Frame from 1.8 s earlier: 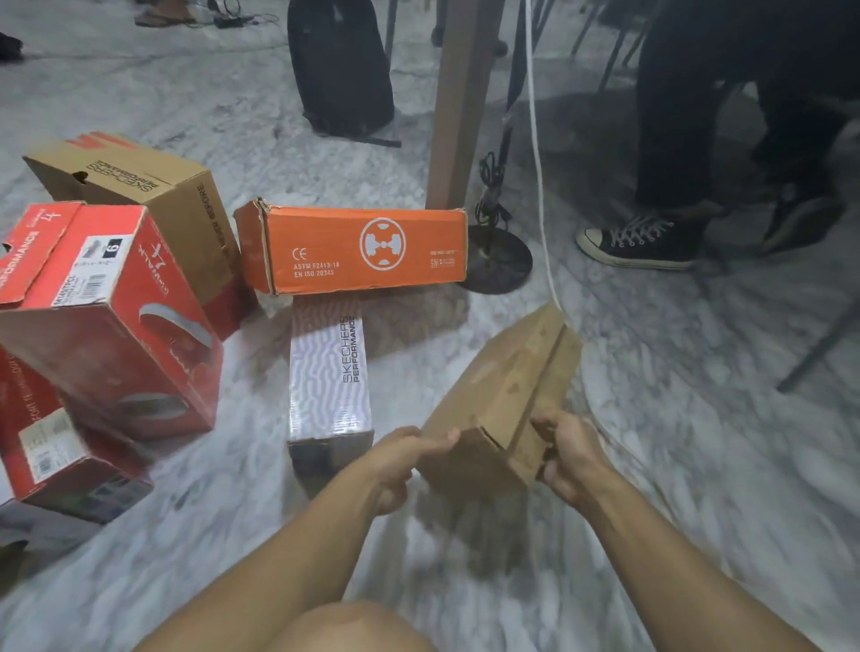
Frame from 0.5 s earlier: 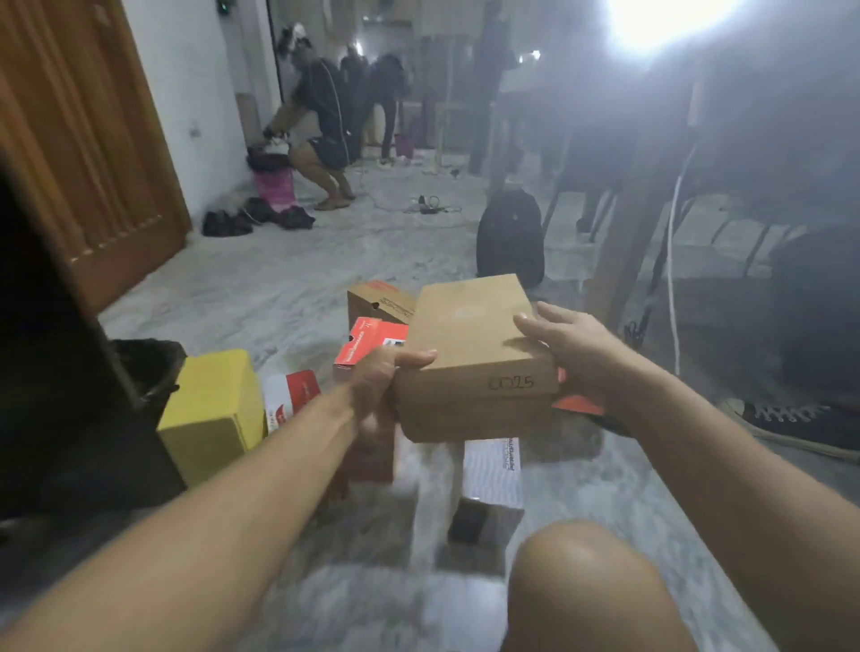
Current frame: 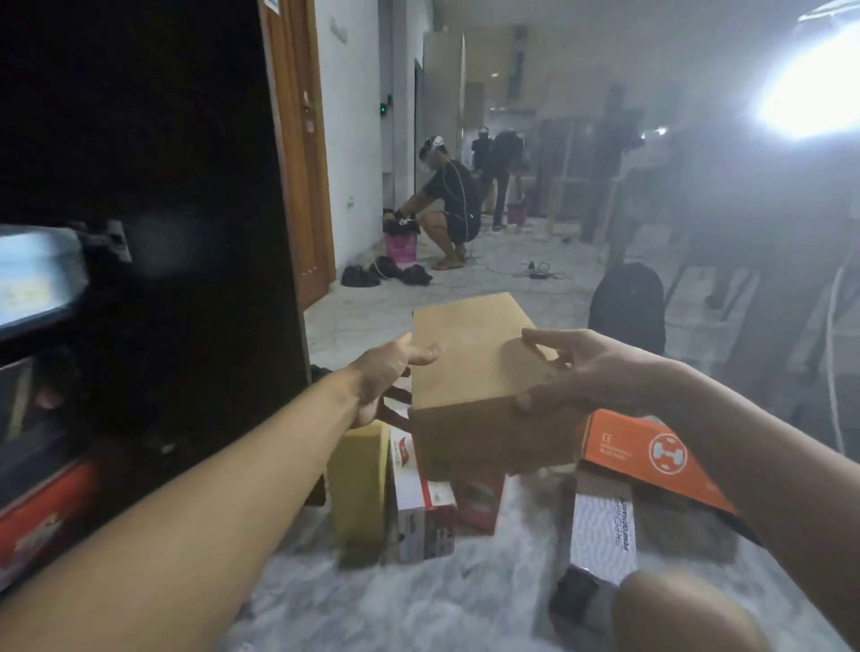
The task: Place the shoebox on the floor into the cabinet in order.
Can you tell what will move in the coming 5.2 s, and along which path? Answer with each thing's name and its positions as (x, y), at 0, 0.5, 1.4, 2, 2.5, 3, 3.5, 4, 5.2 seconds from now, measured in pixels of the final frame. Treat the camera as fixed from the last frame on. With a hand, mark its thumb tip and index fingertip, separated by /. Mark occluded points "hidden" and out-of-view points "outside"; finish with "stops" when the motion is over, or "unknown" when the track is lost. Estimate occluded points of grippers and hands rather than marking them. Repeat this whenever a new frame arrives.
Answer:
plain brown cardboard shoebox: (486, 383) (321, 395) outside outside outside outside stops
black-lidded Skechers shoebox with wavy white sides: (598, 551) (598, 551) (598, 551) (598, 551) (598, 551) (598, 551) (598, 551) (598, 551) (578, 565)
left hand: (449, 345)/(419, 333) (304, 362)/(270, 341) outside outside outside (99, 269)/(67, 242) (420, 369)/(402, 338) (548, 522)/(530, 504) (549, 604)/(555, 594)
right hand: (518, 407)/(515, 333) (405, 400)/(385, 328) (57, 198)/(44, 176) (24, 206)/outside (40, 219)/outside (159, 245)/(154, 200) (486, 355)/(485, 327) (593, 525)/(606, 521) (615, 624)/(595, 582)

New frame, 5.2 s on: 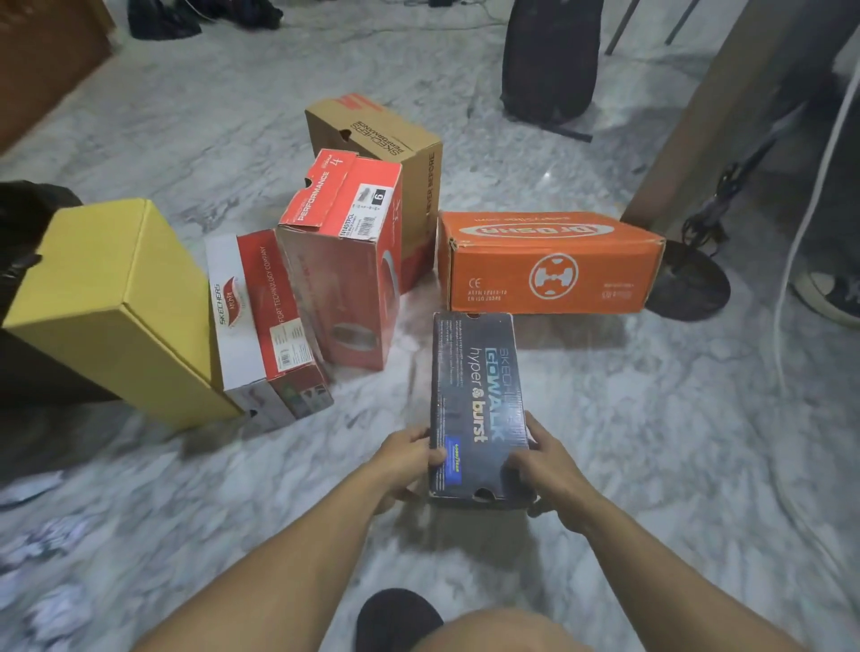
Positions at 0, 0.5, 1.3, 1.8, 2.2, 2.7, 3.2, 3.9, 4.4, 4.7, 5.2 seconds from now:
black-lidded Skechers shoebox with wavy white sides: (477, 410) (455, 416) hidden hidden hidden hidden hidden hidden hidden hidden hidden
orange Dr. Osha shoebox: (548, 262) (548, 262) (548, 262) (548, 262) (548, 262) (548, 262) (548, 262) (548, 262) (548, 262) (548, 262) (531, 272)
left hand: (442, 458)/(451, 442) (425, 425)/(428, 434) unknown
right hand: (517, 468)/(496, 423) (468, 425)/(471, 390) unknown

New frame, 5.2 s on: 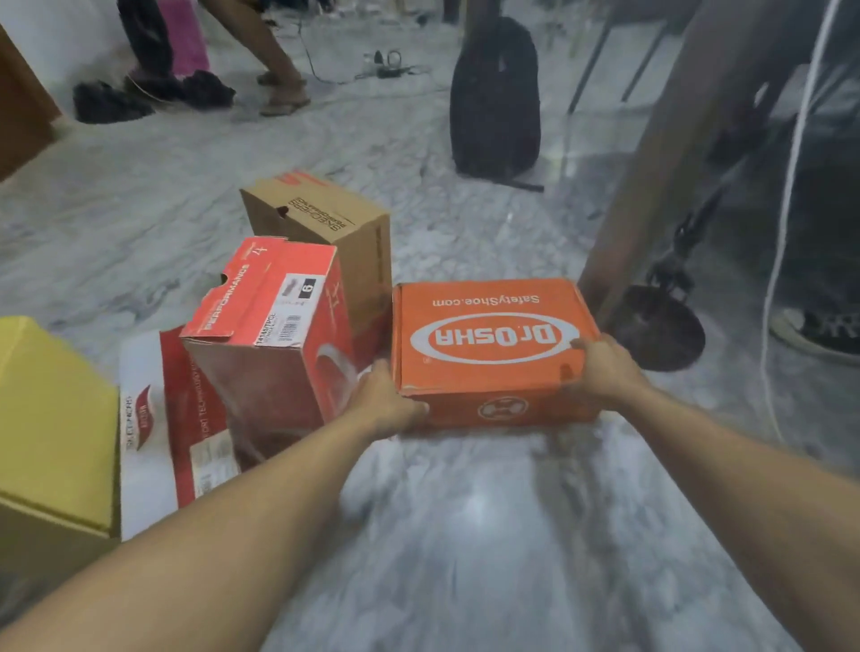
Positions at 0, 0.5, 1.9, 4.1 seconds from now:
orange Dr. Osha shoebox: (494, 352) (496, 354) outside hidden
right hand: (559, 384)/(574, 346) (566, 405)/(596, 351) unknown

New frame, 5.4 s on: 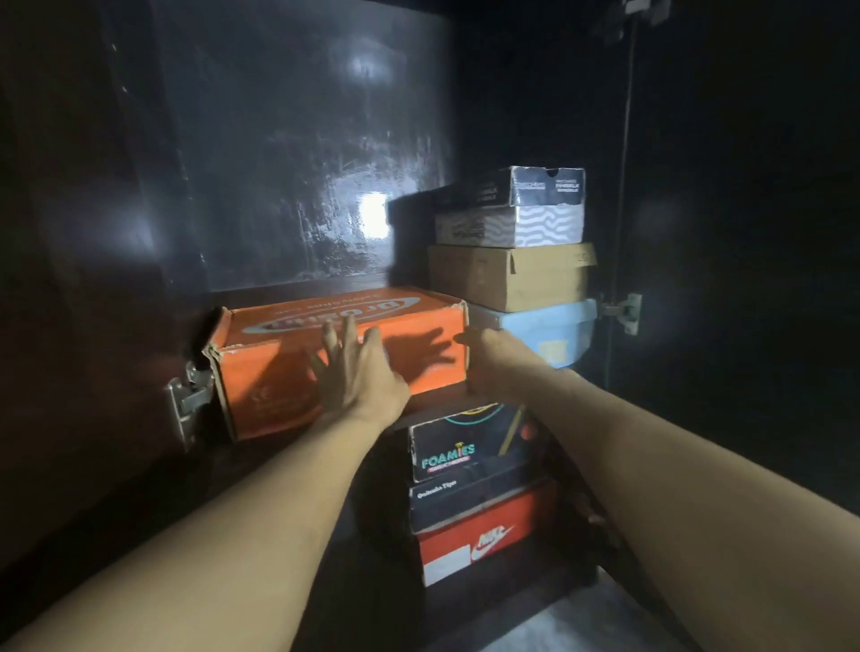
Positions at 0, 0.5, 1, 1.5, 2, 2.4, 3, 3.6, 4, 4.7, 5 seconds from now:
orange Dr. Osha shoebox: (343, 360) (374, 364) stops
left hand: (395, 370)/(378, 333) (826, 584)/(759, 525) outside outside outside outside unknown
right hand: (475, 373)/(458, 338) outside outside outside outside unknown

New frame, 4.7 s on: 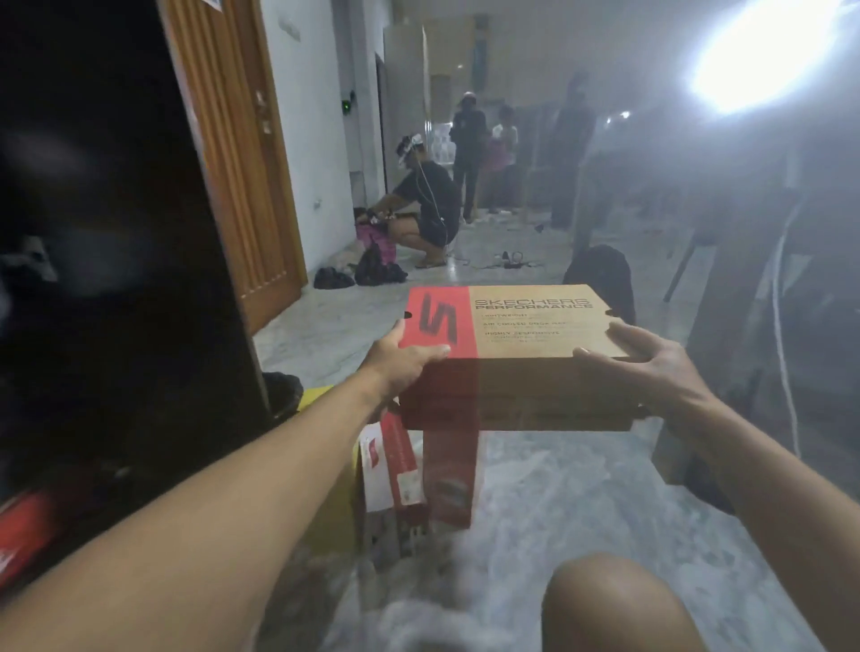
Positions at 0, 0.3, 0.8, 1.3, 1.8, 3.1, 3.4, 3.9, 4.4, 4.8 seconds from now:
brown and red Skechers Performance shoebox: (513, 354) (397, 355) (102, 364) outside outside outside outside outside stops
red GoWalk 4 shoebox: (450, 477) (450, 477) (450, 477) (450, 477) (450, 477) (450, 477) (450, 477) (450, 477) (450, 477) (470, 432)
left hand: (448, 344)/(413, 314) (310, 337)/(276, 312) outside outside unknown
right hand: (581, 352)/(607, 317) (475, 347)/(497, 304) (210, 333)/(257, 277) outside outside outside outside (137, 326)/(152, 309) (429, 393)/(431, 377) (475, 415)/(468, 399)

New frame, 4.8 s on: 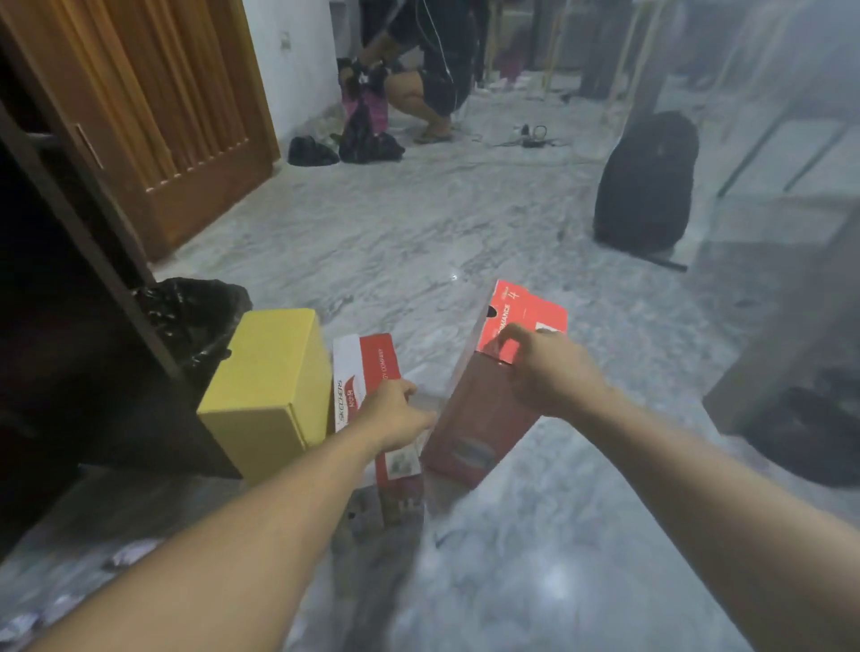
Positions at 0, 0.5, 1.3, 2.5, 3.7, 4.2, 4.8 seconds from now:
red GoWalk 4 shoebox: (494, 383) (569, 424) (570, 449) hidden hidden hidden hidden
left hand: (436, 414)/(417, 388) (491, 432)/(474, 411) (509, 431)/(488, 402) unknown
right hand: (510, 368)/(498, 341) (668, 482)/(681, 448) (645, 458)/(670, 446) unknown

